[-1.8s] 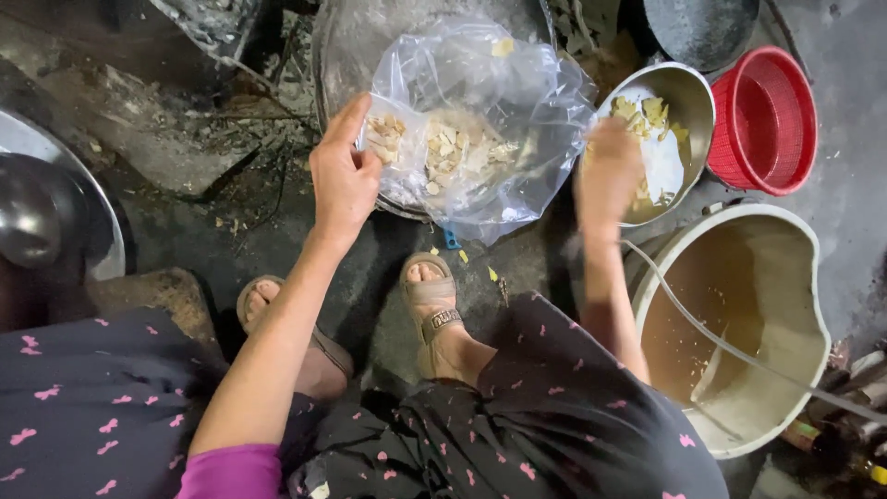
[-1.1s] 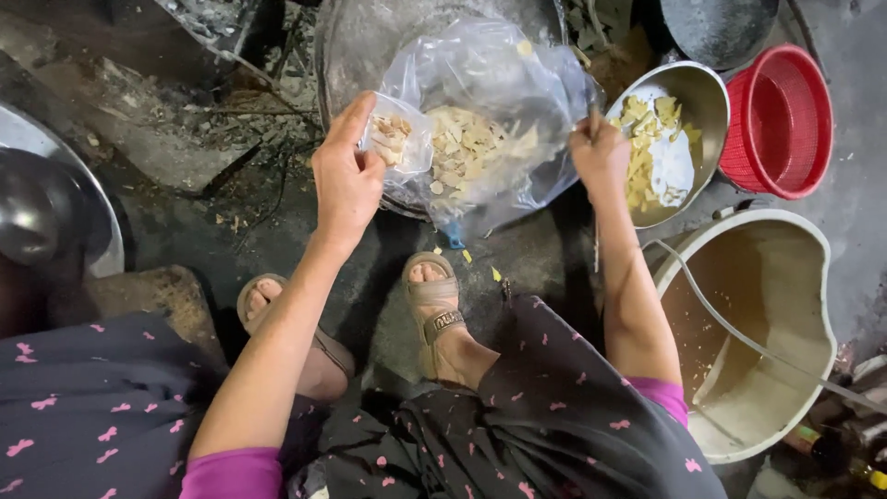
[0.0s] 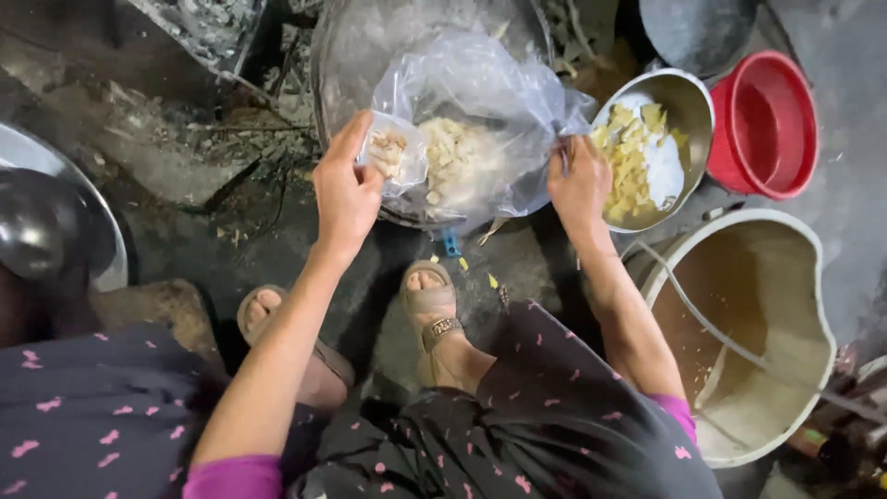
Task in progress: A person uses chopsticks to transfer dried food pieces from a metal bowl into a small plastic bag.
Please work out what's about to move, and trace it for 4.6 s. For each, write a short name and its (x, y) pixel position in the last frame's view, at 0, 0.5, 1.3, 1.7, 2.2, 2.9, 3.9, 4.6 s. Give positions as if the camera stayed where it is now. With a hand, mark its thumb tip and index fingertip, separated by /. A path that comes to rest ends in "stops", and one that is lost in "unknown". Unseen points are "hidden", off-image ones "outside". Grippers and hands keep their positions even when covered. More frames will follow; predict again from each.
pair of long chopsticks: (572, 173) (608, 187) (558, 169) (539, 170) (546, 171) (507, 179) (545, 178) (481, 191)
right hand: (548, 159)/(551, 153) (579, 166)/(588, 170) (581, 138)/(556, 159) (542, 157)/(540, 171) (561, 153)/(552, 152) (494, 165)/(492, 162) (572, 171)/(553, 176) (504, 170)/(487, 175)

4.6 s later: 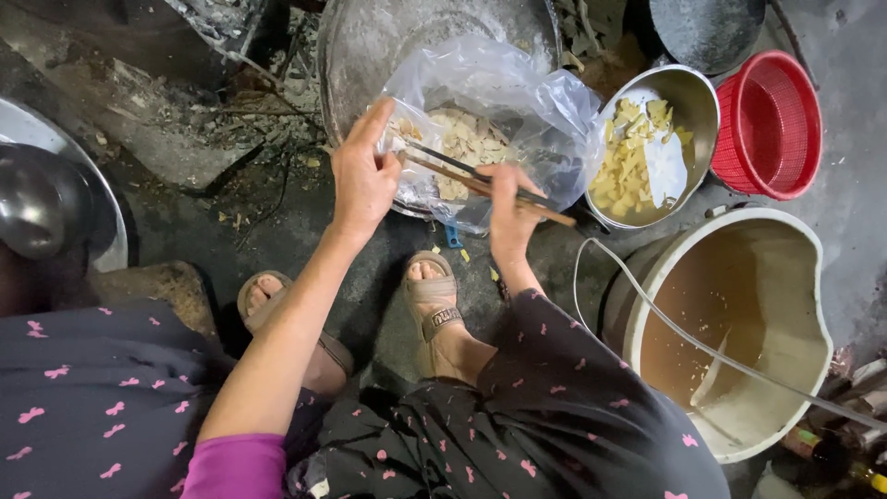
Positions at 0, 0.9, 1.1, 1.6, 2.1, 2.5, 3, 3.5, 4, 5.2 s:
pair of long chopsticks: (485, 182) (527, 200) (529, 193) (519, 180) (552, 170) (547, 169) (548, 175) (508, 171) (518, 179) (537, 171)
right hand: (509, 161)/(492, 165) (526, 179)/(518, 173) (533, 176)/(526, 173) (521, 166)/(519, 174) (576, 154)/(566, 164) (578, 161)/(561, 168) (580, 148)/(552, 152) (512, 162)/(505, 153) (512, 164)/(506, 164) (574, 161)/(552, 171)

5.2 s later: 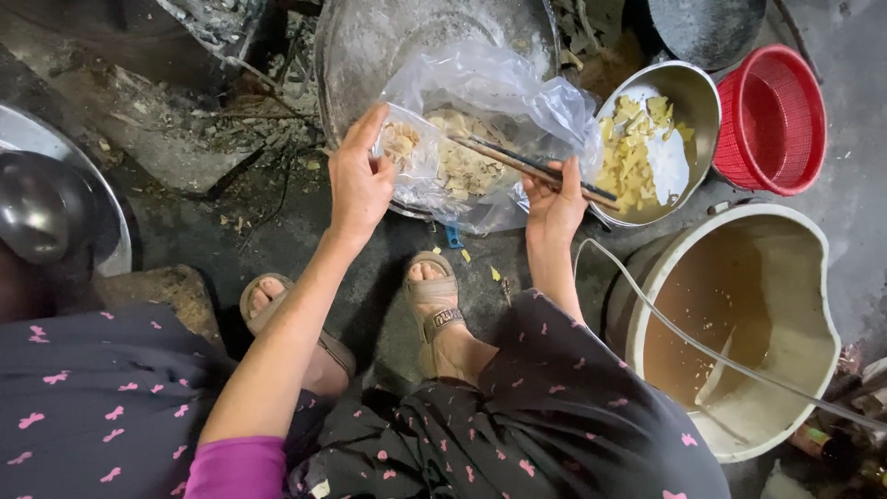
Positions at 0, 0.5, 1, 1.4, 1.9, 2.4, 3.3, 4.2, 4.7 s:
pair of long chopsticks: (535, 169) (556, 177) (537, 179) (534, 168) (544, 173) (511, 165) (517, 156) (550, 171) (555, 233)
right hand: (572, 158)/(550, 169) (565, 153)/(551, 153) (538, 164)/(534, 165) (542, 150)/(538, 169) (575, 160)/(558, 171) (549, 143)/(523, 160) (515, 138)/(517, 153) (555, 150)/(549, 163) (545, 206)/(540, 211)

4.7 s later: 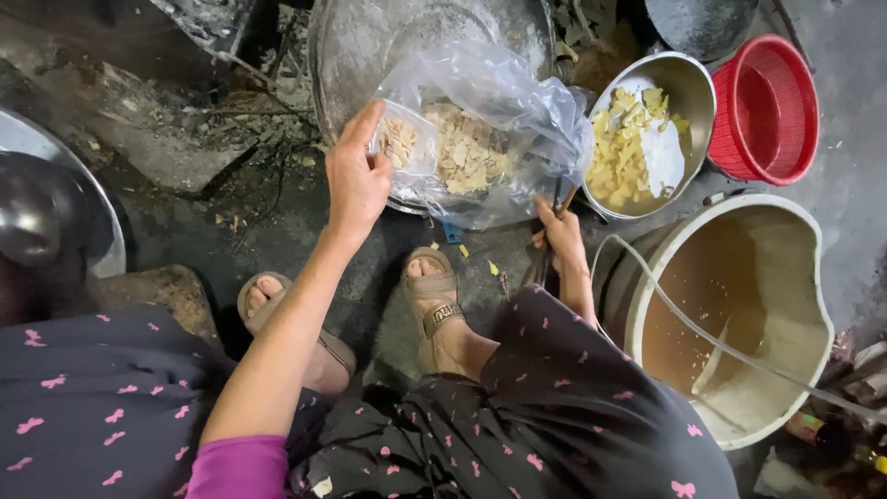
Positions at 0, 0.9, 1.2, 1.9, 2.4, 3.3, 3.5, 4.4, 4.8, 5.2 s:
pair of long chopsticks: (554, 229) (566, 175) (495, 183) (507, 172) (525, 175) (547, 167) (505, 208) (476, 165) (548, 156) (525, 148)
right hand: (545, 201)/(539, 206) (587, 165)/(557, 170) (504, 175)/(490, 168) (519, 155)/(505, 165) (558, 165)/(541, 172) (587, 131)/(546, 150) (524, 128)/(498, 151) (453, 150)/(454, 161) (556, 126)/(530, 150) (521, 134)/(521, 144)

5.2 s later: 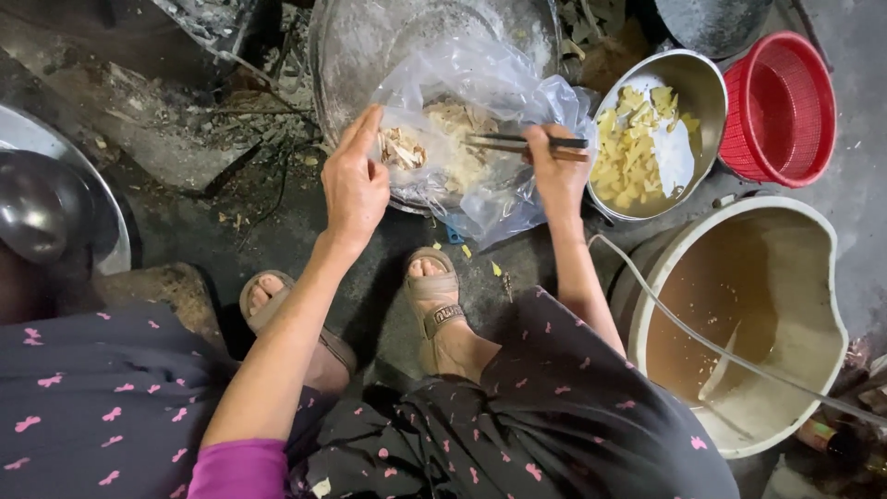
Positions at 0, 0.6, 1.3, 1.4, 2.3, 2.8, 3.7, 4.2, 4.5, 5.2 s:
small clear plastic container: (407, 146) (409, 147) (409, 148) (410, 148) (408, 148) (408, 146) (389, 146) (387, 145) (391, 146) (397, 149)
pair of long chopsticks: (528, 144) (523, 147) (526, 174) (525, 173) (548, 158) (553, 163) (530, 168) (490, 138) (522, 159) (506, 183)
left hand: (374, 160)/(379, 109) (377, 162)/(382, 109) (375, 163)/(378, 109) (374, 163)/(377, 108) (374, 159)/(376, 106) (376, 161)/(377, 107) (365, 152)/(361, 102) (359, 155)/(355, 103) (363, 156)/(358, 103) (364, 160)/(362, 105)
right hand: (524, 130)/(524, 140) (521, 130)/(521, 140) (530, 154)/(522, 148) (526, 156)/(521, 154) (585, 137)/(555, 150) (610, 150)/(577, 163) (582, 143)/(536, 151) (513, 123)/(500, 130) (541, 143)/(526, 153) (525, 170)/(513, 174)

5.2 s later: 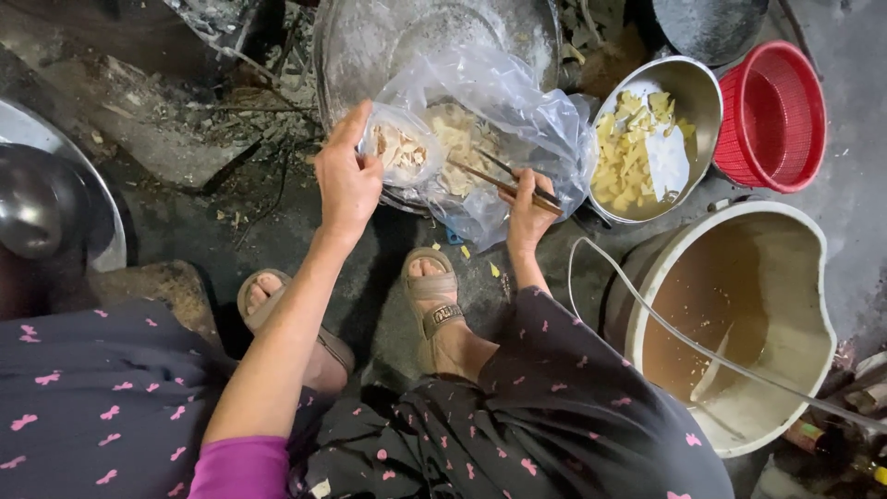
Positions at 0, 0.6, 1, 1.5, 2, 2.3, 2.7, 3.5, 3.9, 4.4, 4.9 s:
pair of long chopsticks: (509, 182) (526, 177) (551, 174) (526, 177) (535, 179) (537, 171) (529, 181) (533, 175) (523, 163) (559, 174) (521, 161)
right hand: (527, 170)/(516, 173) (560, 165)/(540, 175) (599, 168)/(570, 176) (578, 161)/(544, 169) (543, 165)/(535, 173) (552, 153)/(538, 150) (538, 161)/(528, 169) (572, 169)/(551, 177) (571, 148)/(539, 162) (599, 157)/(569, 170) (522, 140)/(518, 156)

